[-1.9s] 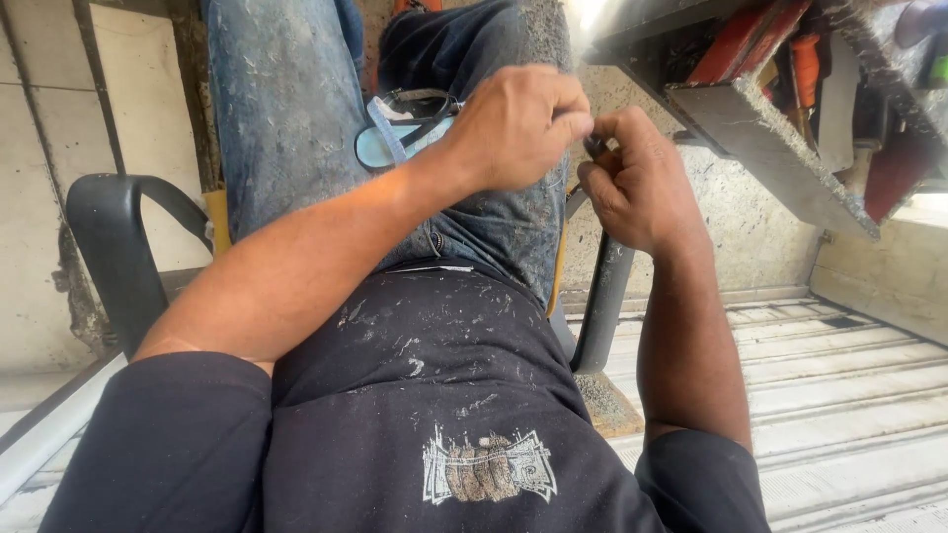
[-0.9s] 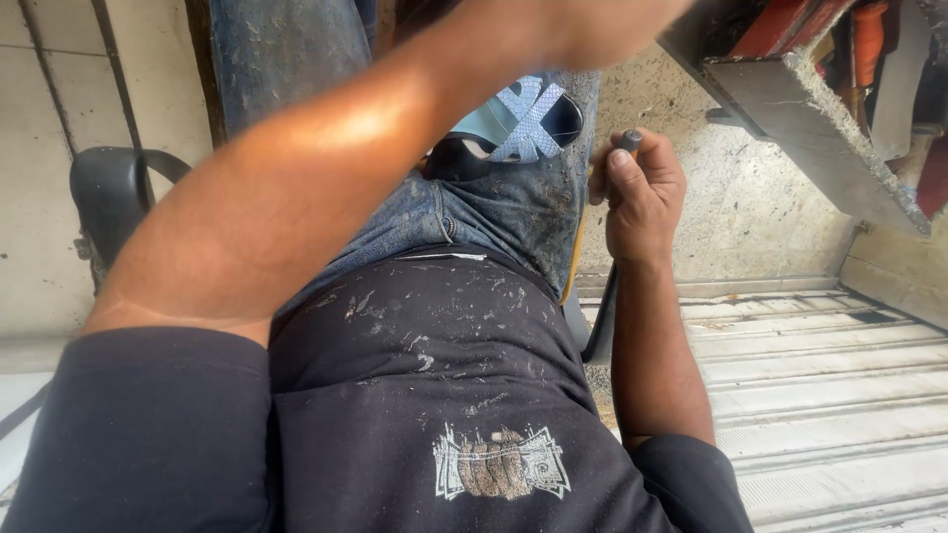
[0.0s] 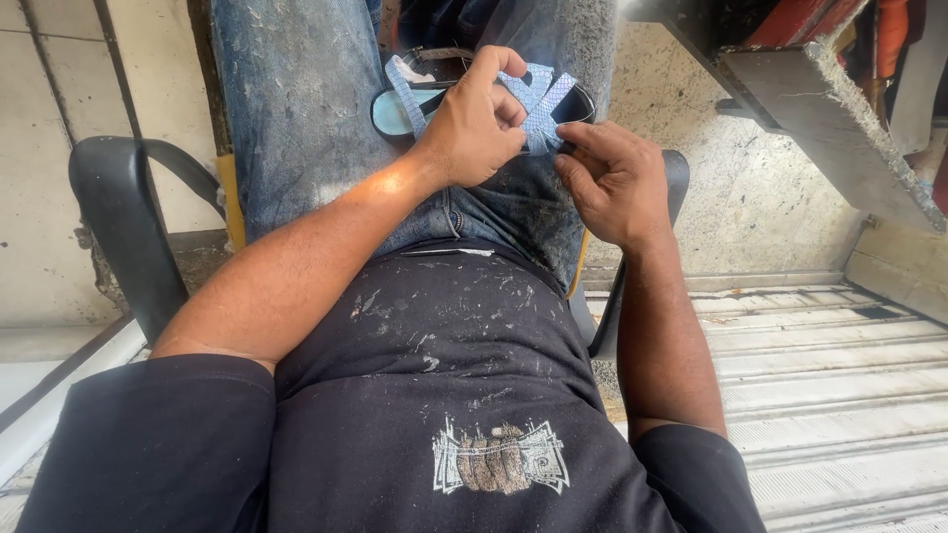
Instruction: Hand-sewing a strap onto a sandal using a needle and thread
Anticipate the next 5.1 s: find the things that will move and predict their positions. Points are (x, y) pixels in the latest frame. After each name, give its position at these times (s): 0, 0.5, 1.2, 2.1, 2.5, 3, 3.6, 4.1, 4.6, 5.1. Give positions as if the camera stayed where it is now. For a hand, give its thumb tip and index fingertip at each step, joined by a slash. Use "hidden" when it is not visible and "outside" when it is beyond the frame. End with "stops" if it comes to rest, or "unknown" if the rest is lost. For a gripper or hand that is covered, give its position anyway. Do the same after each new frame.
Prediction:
light blue strappy sandal: (496, 107) (494, 107) (491, 107) (487, 102) (487, 99) (499, 100) (490, 96) (485, 94) stops
sewing awl with dark handle: (567, 148) (562, 150) (557, 148) (545, 148) hidden hidden hidden hidden hidden hidden
right hand: (559, 159)/(557, 135) (560, 161)/(553, 138) (561, 160)/(551, 141) (556, 150)/(539, 139) (550, 160)/(547, 165) (541, 157)/(537, 155) (535, 154)/(521, 141) (536, 154)/(520, 144) (532, 149)/(515, 139) (524, 143)/(516, 138)

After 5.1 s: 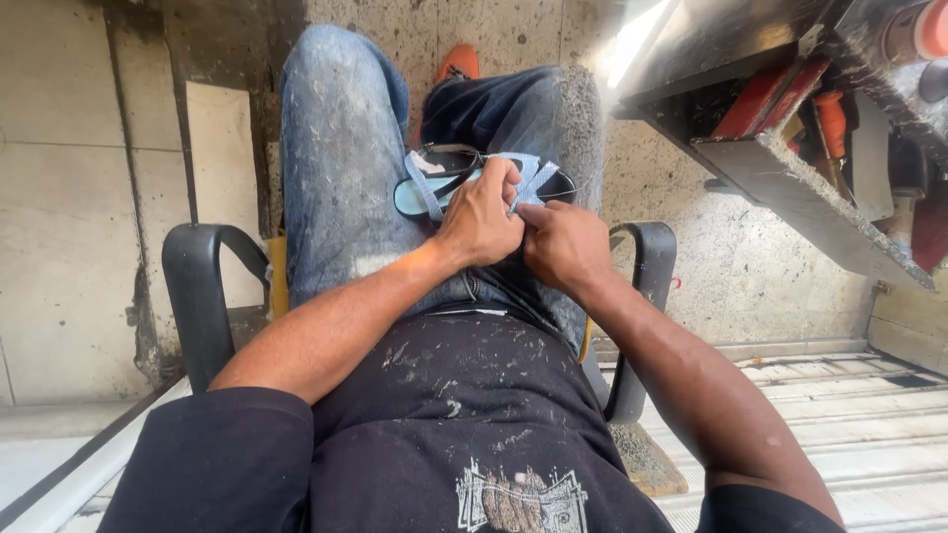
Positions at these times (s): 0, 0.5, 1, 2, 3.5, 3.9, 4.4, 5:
left hand: (509, 217)/(514, 184) (510, 217)/(516, 183) (504, 212)/(507, 171) (508, 216)/(506, 171) (510, 202)/(493, 158) (509, 205)/(498, 156) (507, 203)/(498, 157) (493, 208)/(501, 166)
right hand: (525, 223)/(518, 219) (526, 219)/(516, 213) (531, 224)/(520, 212) (523, 216)/(519, 211) (525, 227)/(528, 223) (530, 229)/(526, 223) (525, 225)/(523, 214) (569, 224)/(565, 220)

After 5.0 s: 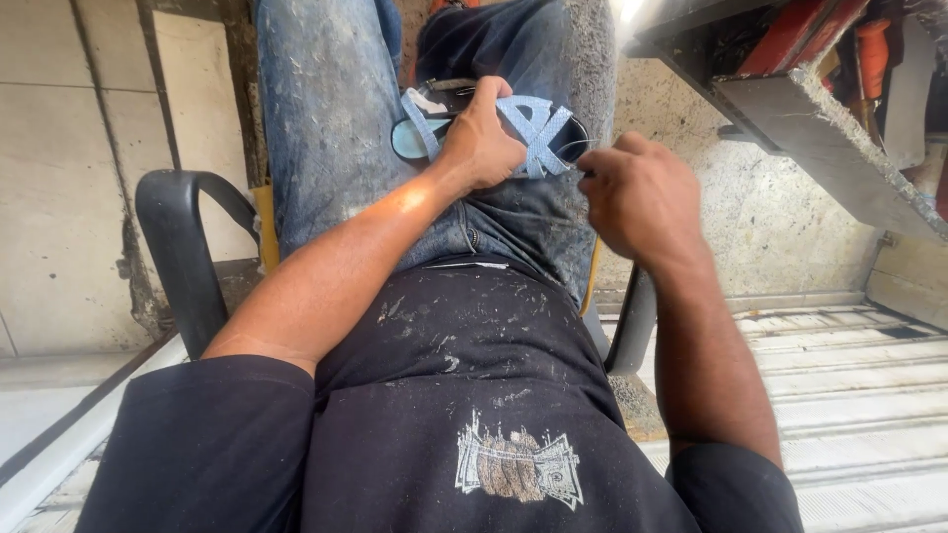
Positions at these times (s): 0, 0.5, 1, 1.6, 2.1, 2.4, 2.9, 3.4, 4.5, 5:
sewing awl with dark handle: (585, 172) (579, 172) (675, 159) (713, 141) (565, 169) (558, 171) (556, 172) hidden hidden hidden
thin white thread: (572, 145) (556, 161) (627, 142) (745, 106) (579, 124) (579, 124) (579, 124) (579, 124) (579, 124) hidden
left hand: (499, 152)/(509, 104) (503, 142)/(501, 85) (571, 140)/(598, 119) (556, 227)/(590, 192) (500, 166)/(505, 138) (524, 158)/(518, 114) (524, 160)/(519, 115) (505, 159)/(520, 111) (513, 148)/(501, 87) (505, 147)/(508, 95)
right hand: (582, 171)/(577, 167) (575, 184)/(572, 161) (659, 173)/(673, 148) (714, 152)/(722, 128) (562, 181)/(556, 163) (561, 185)/(551, 165) (563, 185)/(549, 164) (561, 172)/(541, 175) (535, 174)/(536, 166) (535, 177)/(534, 164)

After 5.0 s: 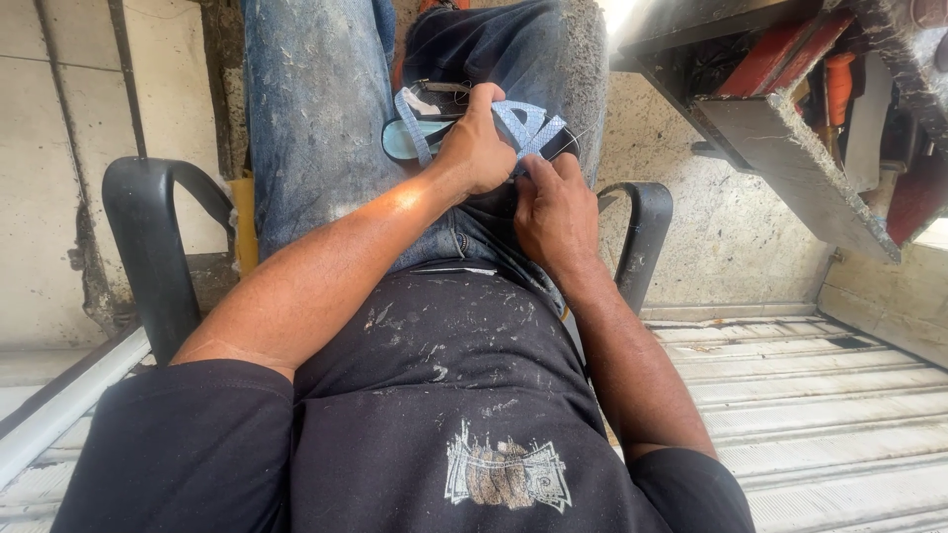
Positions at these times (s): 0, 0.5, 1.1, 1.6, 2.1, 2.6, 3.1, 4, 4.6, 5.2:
sewing awl with dark handle: hidden hidden hidden (528, 179) (552, 179) (577, 179) (603, 178) (576, 133) (579, 129) (571, 130)
thin white thread: hidden hidden hidden hidden hidden hidden (566, 163) (500, 139) (500, 141) (467, 149)
left hand: (496, 152)/(500, 101) (501, 158)/(497, 89) (500, 156)/(501, 104) (504, 166)/(506, 93) (502, 163)/(506, 95) (491, 160)/(500, 98) (472, 153)/(494, 85) (494, 121)/(489, 72) (496, 105)/(508, 78) (445, 136)/(454, 152)
right hand: (525, 184)/(524, 171) (524, 184)/(521, 171) (523, 187)/(521, 165) (529, 191)/(532, 170) (527, 192)/(522, 167) (522, 189)/(517, 164) (600, 186)/(599, 166) (554, 146)/(564, 135) stops

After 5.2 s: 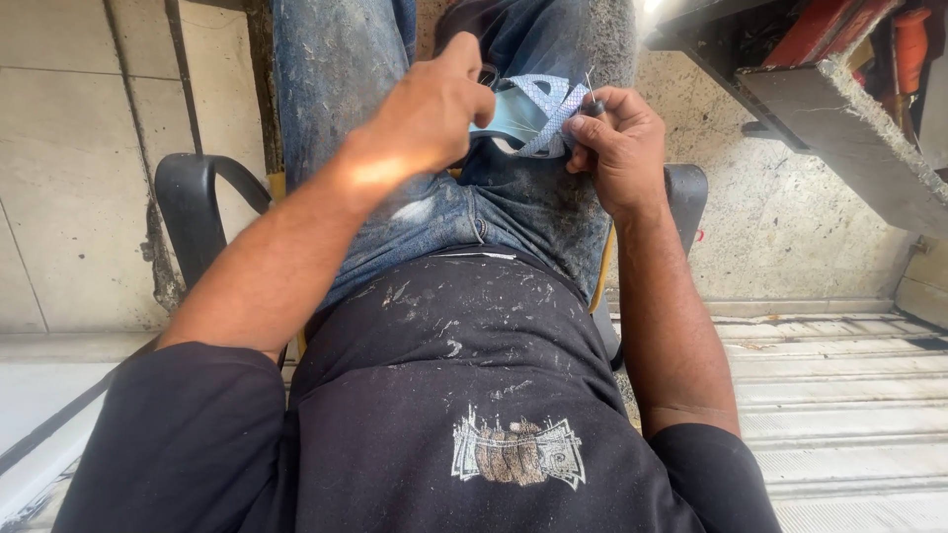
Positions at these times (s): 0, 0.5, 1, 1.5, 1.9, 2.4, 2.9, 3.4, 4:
sewing awl with dark handle: (592, 105) (598, 108) (629, 114) (757, 158) (565, 146) (634, 115) (651, 117) (636, 119) (678, 121)
thin white thread: (486, 130) (518, 129) (468, 96) (306, 77) (341, 74) (354, 84) (521, 140) (516, 141) (602, 107)
left hand: (463, 118)/(472, 133) (528, 112)/(496, 132) (459, 90)/(462, 113) (155, 54)/(165, 52) (488, 120)/(507, 111) (519, 136)/(507, 151) (519, 78)/(508, 116) (516, 93)/(487, 122) (489, 41)/(474, 10)
right hand: (569, 120)/(585, 106) (578, 121)/(591, 109) (609, 123)/(623, 112) (728, 158)/(739, 150) (564, 142)/(564, 147) (597, 120)/(596, 125) (621, 126)/(622, 131) (604, 126)/(605, 133) (670, 138)/(671, 125)

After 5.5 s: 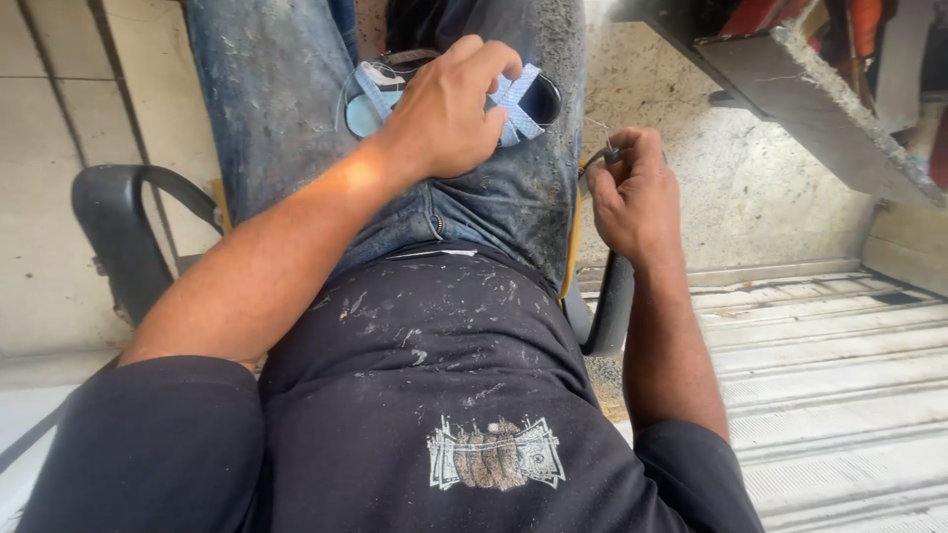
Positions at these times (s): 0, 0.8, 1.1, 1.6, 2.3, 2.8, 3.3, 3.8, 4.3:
light blue strappy sandal: (456, 101) (456, 101) (451, 104) (460, 106) (461, 105) (461, 105) (461, 104) (453, 102) (432, 142)
sewing awl with dark handle: (612, 154) (592, 164) (570, 161) (531, 145) (528, 142) (528, 142) (526, 141) hidden hidden
thin white thread: (592, 126) (339, 87) (324, 104) stops
left hand: (492, 115)/(511, 77) (536, 45)/(537, 25) (469, 121)/(489, 73) (494, 136)/(489, 81) (489, 140)/(491, 87) (488, 140)/(491, 86) (482, 139)/(489, 89) (482, 138)/(488, 96) (468, 168)/(470, 136)
right hand: (599, 171)/(612, 149) (593, 177)/(588, 168) (571, 172)/(565, 151) (531, 156)/(525, 136) (530, 154)/(524, 135) (530, 155)/(523, 135) (528, 149)/(520, 135) (532, 143)/(523, 159) (489, 185)/(490, 193)

